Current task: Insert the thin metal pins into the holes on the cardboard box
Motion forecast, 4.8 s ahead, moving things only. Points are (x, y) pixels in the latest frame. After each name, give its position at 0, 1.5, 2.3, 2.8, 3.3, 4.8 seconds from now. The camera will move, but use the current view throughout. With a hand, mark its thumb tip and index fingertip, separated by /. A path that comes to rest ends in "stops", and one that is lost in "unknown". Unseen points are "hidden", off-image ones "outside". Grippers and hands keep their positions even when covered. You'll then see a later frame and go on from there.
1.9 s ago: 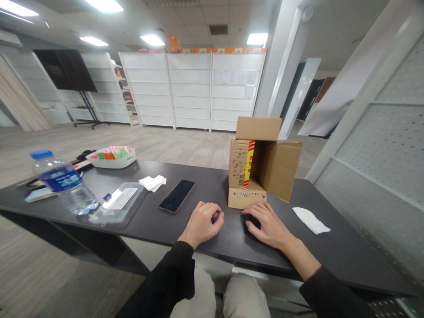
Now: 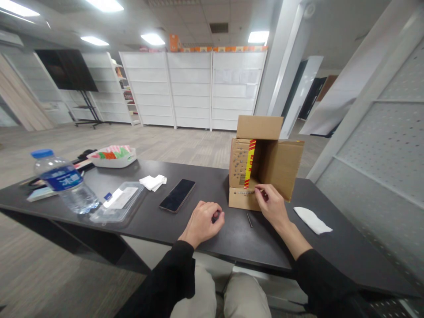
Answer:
thin metal pin: (249, 219) (249, 219) (249, 219) (249, 219) (249, 219) (257, 193)
right hand: (257, 191)/(255, 190) (257, 202)/(254, 194) (256, 204)/(251, 194) (256, 215)/(246, 209) (256, 227)/(245, 218) (263, 188)/(259, 189)

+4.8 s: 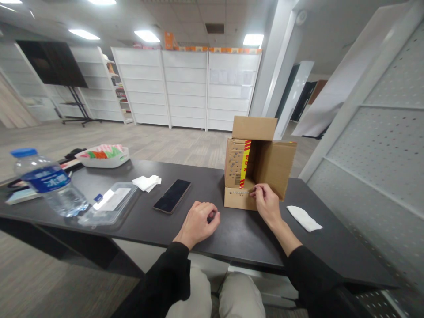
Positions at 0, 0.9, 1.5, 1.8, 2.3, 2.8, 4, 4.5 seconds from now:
left hand: (217, 214)/(216, 217) (217, 213)/(216, 217) (217, 213)/(215, 217) (216, 214)/(214, 218) (214, 212)/(214, 216) (215, 212)/(215, 215) (230, 199)/(230, 194) (233, 196)/(232, 192)
right hand: (257, 188)/(254, 189) (256, 195)/(253, 193) (253, 197)/(249, 195) (249, 200)/(244, 194) (251, 199)/(246, 193) stops

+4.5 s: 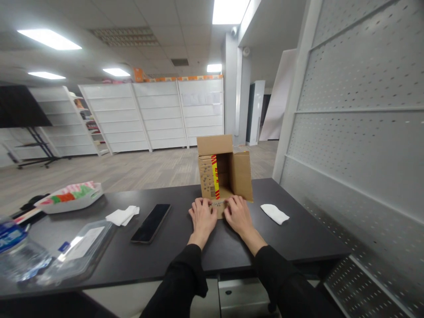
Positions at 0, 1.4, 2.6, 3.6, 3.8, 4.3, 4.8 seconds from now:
left hand: (212, 209)/(210, 205) (214, 232)/(218, 233) (219, 233)/(221, 235) (215, 209)/(214, 205) (214, 208)/(214, 204) (217, 208)/(217, 207) (225, 230)/(225, 231)

